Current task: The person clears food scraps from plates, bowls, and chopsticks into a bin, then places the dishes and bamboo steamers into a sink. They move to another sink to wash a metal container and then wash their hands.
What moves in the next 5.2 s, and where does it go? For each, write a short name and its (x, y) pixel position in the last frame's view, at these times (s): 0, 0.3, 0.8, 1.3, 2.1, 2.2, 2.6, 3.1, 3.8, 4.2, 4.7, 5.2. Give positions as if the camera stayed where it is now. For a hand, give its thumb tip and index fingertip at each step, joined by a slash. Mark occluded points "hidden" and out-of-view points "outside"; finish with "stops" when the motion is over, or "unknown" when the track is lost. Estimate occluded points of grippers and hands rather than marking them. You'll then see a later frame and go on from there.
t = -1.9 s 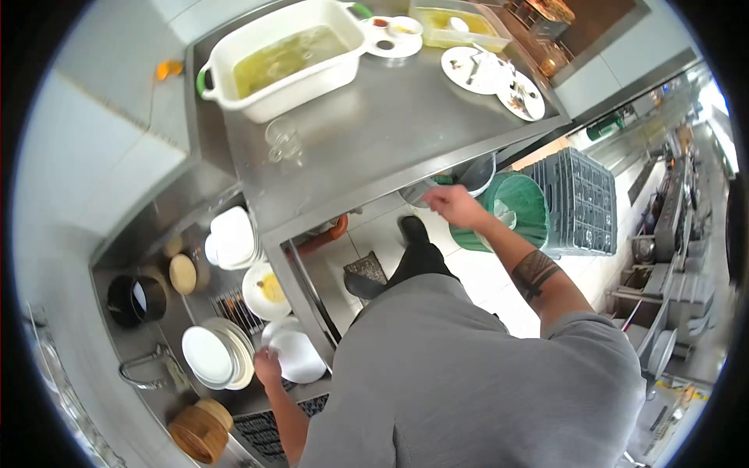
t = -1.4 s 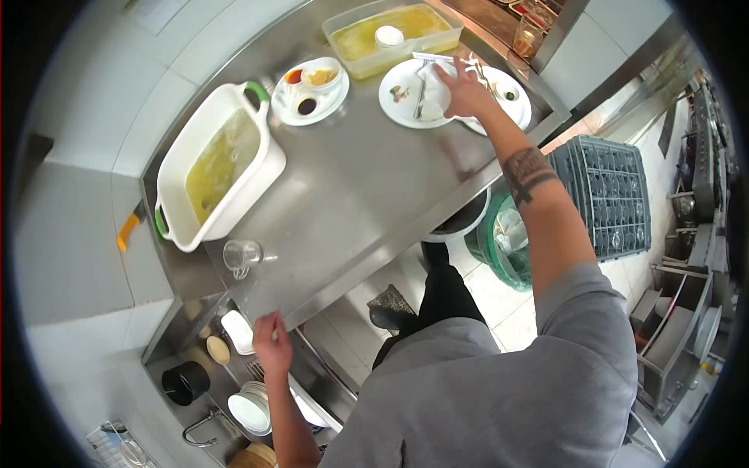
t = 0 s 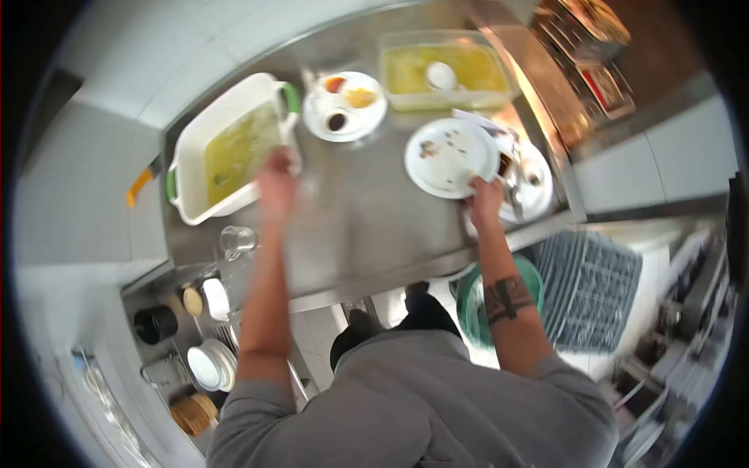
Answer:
white dinner plate with crumbs: (451, 158) (427, 196) (363, 215) (350, 218) (350, 218) (350, 218) (350, 218) (350, 218) (350, 218) (350, 218) (353, 212) (544, 272)
square white sauce dish: (506, 166) (506, 166) (502, 163) (434, 183) (187, 387) (190, 387) (185, 379) (200, 343) (272, 220) (405, 68) (411, 81) (411, 81)
left hand: (292, 160)/(291, 151) (314, 177)/(310, 175) (335, 216)/(336, 212) (242, 293)/(244, 290) (180, 387)/(179, 373) (182, 390)/(179, 376) (177, 383)/(173, 372) (179, 378)/(178, 370) (187, 366)/(189, 367) (270, 280)/(266, 273) (329, 224)/(322, 217) (529, 276)/(537, 259)
right hand: (472, 178)/(475, 174) (459, 208)/(458, 197) (496, 174)/(502, 151) (439, 197)/(420, 155) (183, 392)/(183, 379) (183, 391)/(187, 380) (175, 379)/(183, 371) (174, 381)/(181, 378) (265, 243)/(268, 215) (393, 77)/(406, 54) (361, 208)/(368, 173) (495, 299)/(506, 292)

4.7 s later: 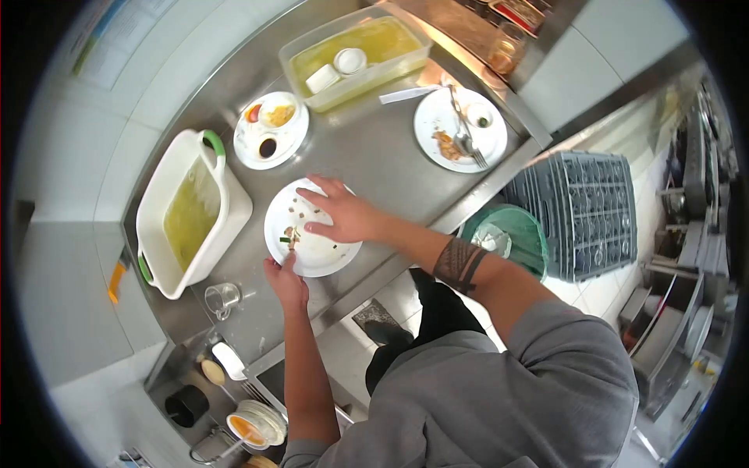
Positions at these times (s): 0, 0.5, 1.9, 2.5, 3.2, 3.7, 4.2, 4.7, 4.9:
white dinner plate with crumbs: (312, 227) (525, 206) (322, 230) stops
small round white sauce cup: (481, 118) (481, 118) (477, 120) (313, 346) (238, 442) (242, 437) (234, 436) (279, 179) (386, 44)
left hand: (293, 248)/(285, 244) (509, 218)/(509, 196) (285, 255)/(278, 254) (254, 391)/(253, 385) (235, 450)/(232, 445) (242, 444)/(237, 442) (225, 441)/(222, 437) (219, 406)/(227, 413) (265, 329)/(266, 332)
right hand: (311, 220)/(304, 183) (487, 256)/(494, 245) (483, 132)/(477, 114) (303, 285)/(281, 261) (227, 447)/(231, 447) (235, 446)/(241, 445) (222, 441)/(227, 438) (269, 210)/(268, 183) (364, 56)/(390, 32)

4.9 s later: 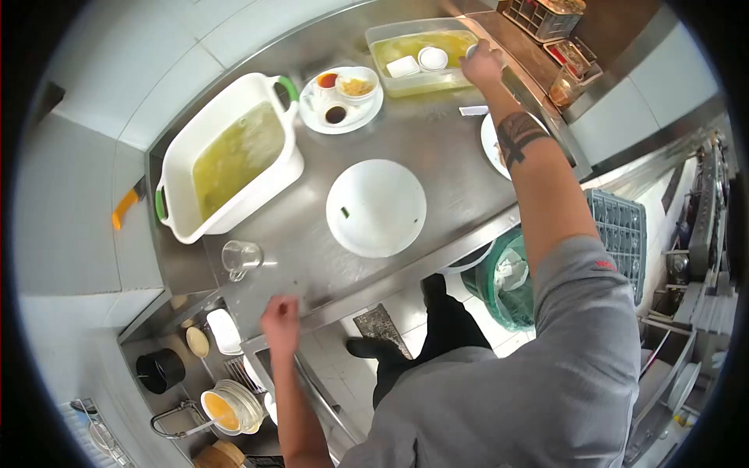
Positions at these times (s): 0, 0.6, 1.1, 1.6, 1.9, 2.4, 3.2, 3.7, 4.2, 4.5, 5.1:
small white plate: (272, 407) (272, 407) (272, 407) (272, 407) (272, 407) (272, 407) (272, 407) (288, 422) stops
white dinner plate with crumbs: (376, 208) (376, 208) (376, 208) (376, 208) (376, 208) (379, 211) (209, 374) (232, 386) (277, 402) hidden hidden
white dinner plate with leftovers: (503, 145) (503, 145) (541, 138) (605, 200) (505, 179) (374, 211) (206, 378) (228, 390) (271, 404) (281, 401) (281, 401)
metal fork and spoon: (520, 138) (523, 127) (545, 125) (586, 281) (564, 283) (401, 173) (155, 211) hidden hidden hidden hidden
left hand: (291, 297)/(290, 302) (480, 151)/(471, 147) (527, 124)/(524, 119) (610, 179)/(602, 171) (477, 167)/(471, 162) (340, 221)/(325, 227) (212, 398)/(201, 387) (265, 416)/(260, 409) (274, 426)/(260, 414) (274, 417)/(262, 406) (273, 389)/(266, 389)
right hand: (456, 56)/(481, 42) (514, 139)/(526, 134) (549, 149)/(545, 132) (562, 275)/(563, 262) (562, 282)/(558, 274) (406, 182)/(417, 183) (164, 211)/(160, 189) (218, 382)/(215, 373) (258, 401)/(258, 389) (274, 401)/(275, 398) (362, 257)/(357, 251)

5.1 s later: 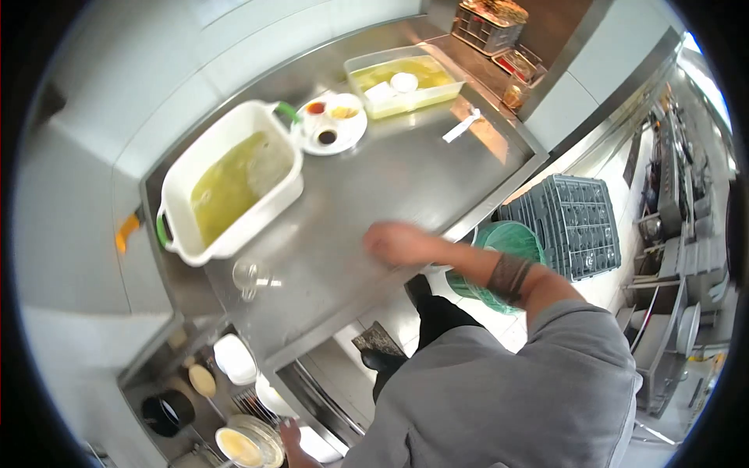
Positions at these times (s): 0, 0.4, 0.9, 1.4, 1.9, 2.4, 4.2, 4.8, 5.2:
white paper chopstick wrapper: (462, 125) (462, 125) (462, 125) (397, 210) (267, 318) (378, 296) hidden hidden hidden
pair of drinking glasses with tea: (515, 94) (514, 94) (513, 99) (411, 159) (264, 269) (268, 295) hidden hidden hidden
left hand: (293, 414)/(284, 416) (286, 424)/(287, 429) (431, 207)/(430, 191) (419, 195)/(419, 192) (256, 345)/(252, 341) (366, 308)/(364, 300) (208, 463)/(208, 455) outside outside
right hand: (378, 247)/(372, 244) (516, 73)/(520, 67) (515, 84)/(516, 85) (415, 143)/(413, 141) (267, 262)/(264, 256) (381, 314)/(377, 306) (208, 463)/(208, 458) (214, 446)/(215, 442) outside

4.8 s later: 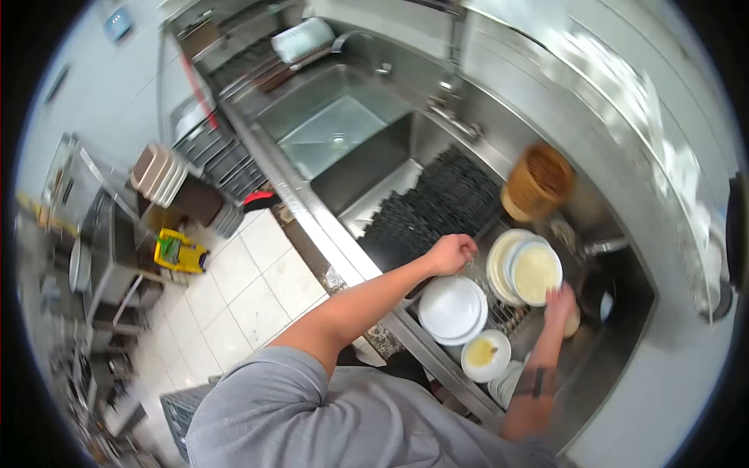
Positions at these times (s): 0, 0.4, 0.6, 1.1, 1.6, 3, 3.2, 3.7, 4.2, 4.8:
left hand: (469, 248)/(468, 248) (243, 257)/(241, 251) (222, 287)/(214, 278) (187, 344)/(188, 348) (195, 379)/(200, 381) (106, 330)/(108, 332) (105, 328)/(108, 330) (104, 327)/(107, 330) (106, 329)/(109, 331) (110, 330)/(113, 332)
right hand: (567, 281)/(565, 278) (493, 295)/(501, 288) (416, 242)/(421, 230) (270, 165)/(271, 164) (114, 245)/(116, 243) (108, 207)/(111, 205) (107, 206)/(108, 202) (103, 206)/(105, 203) (107, 209)/(107, 208) (94, 195)/(94, 197)

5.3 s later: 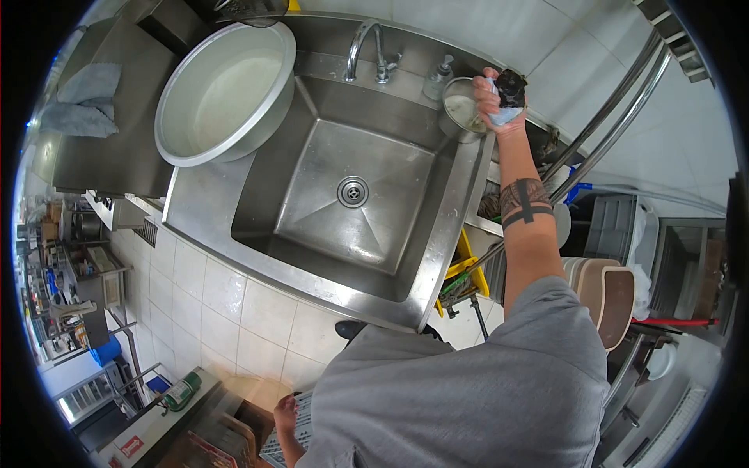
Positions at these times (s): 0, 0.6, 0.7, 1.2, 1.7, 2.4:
blue sponge and dark scouring pad: (507, 97) (462, 92) (474, 100) (468, 101) stops
left hand: (293, 396)/(293, 393) (291, 396)/(290, 394) (291, 397)/(291, 395) (302, 402)/(303, 400) (306, 411)/(307, 407) (184, 307)/(187, 292)
right hand: (513, 77)/(492, 71) (462, 91)/(463, 81) (470, 92)/(470, 87) (412, 140)/(409, 131) (244, 195)/(246, 199) (365, 66)/(377, 44)

